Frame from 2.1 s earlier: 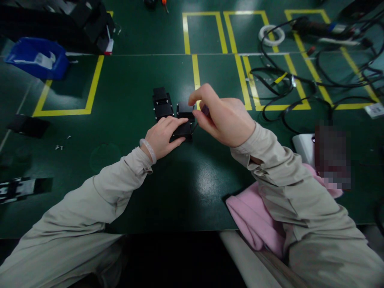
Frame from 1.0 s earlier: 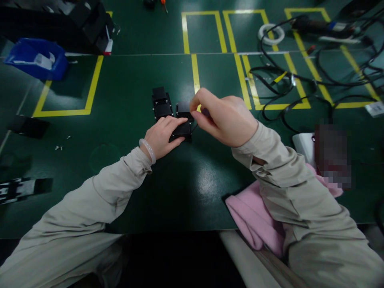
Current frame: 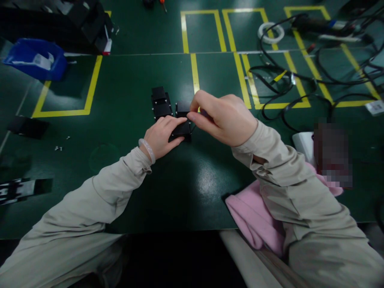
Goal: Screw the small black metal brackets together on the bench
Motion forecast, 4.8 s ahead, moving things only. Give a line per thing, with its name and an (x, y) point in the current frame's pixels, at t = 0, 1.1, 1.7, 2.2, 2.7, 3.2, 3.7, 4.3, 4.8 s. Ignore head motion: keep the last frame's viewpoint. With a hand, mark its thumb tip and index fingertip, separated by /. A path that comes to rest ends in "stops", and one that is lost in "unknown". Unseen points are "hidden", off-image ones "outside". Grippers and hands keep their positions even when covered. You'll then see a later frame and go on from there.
right hand: (186, 114)/(188, 107) (193, 111)/(187, 104) (186, 113)/(188, 106) (190, 111)/(188, 106) (193, 107)/(188, 102) (189, 112)/(188, 106) (186, 113)/(187, 108) stops

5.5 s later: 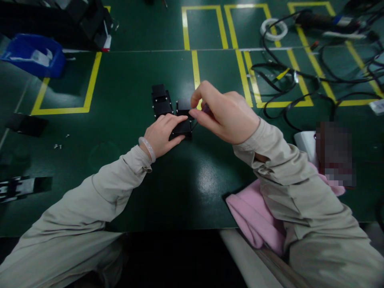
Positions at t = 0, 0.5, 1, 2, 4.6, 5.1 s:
right hand: (190, 110)/(189, 102) (190, 109)/(191, 105) (193, 109)/(188, 103) (188, 110)/(189, 106) (192, 111)/(192, 109) (197, 110)/(191, 105)

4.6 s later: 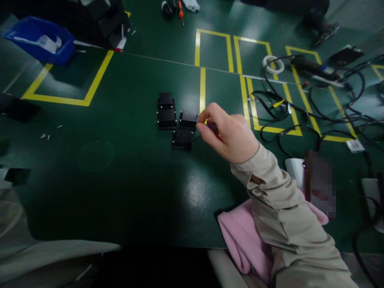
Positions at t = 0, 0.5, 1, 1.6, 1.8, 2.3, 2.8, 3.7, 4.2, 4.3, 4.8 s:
small screwdriver with a dark purple handle: (208, 129) (209, 127) (210, 129) (210, 127) (208, 126) (201, 128) (207, 125) (223, 124) (232, 118) (236, 114) (228, 103)
right hand: (197, 124)/(196, 121) (203, 124)/(196, 118) (203, 124)/(197, 123) (200, 121)/(203, 120) (202, 122)/(197, 116) (194, 120)/(193, 115) (201, 121)/(195, 113) (216, 117)/(207, 110) (228, 104)/(221, 101) (232, 99)/(224, 100) (225, 100)/(218, 103)

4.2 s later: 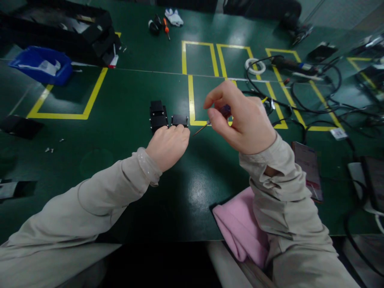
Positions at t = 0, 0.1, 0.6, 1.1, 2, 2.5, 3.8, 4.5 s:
small screwdriver with a dark purple handle: (213, 120) (215, 117) (209, 108) (202, 114) (197, 120) (196, 121) (196, 124) (197, 125)
left hand: (185, 140)/(182, 138) (171, 139)/(168, 138) (68, 140)/(61, 144) unknown
right hand: (206, 109)/(203, 107) (208, 105)/(205, 106) (204, 106)/(202, 109) (198, 114)/(198, 113) (191, 114)/(191, 116) (189, 115)/(189, 118) (190, 120)/(187, 117) (190, 118)/(188, 116)

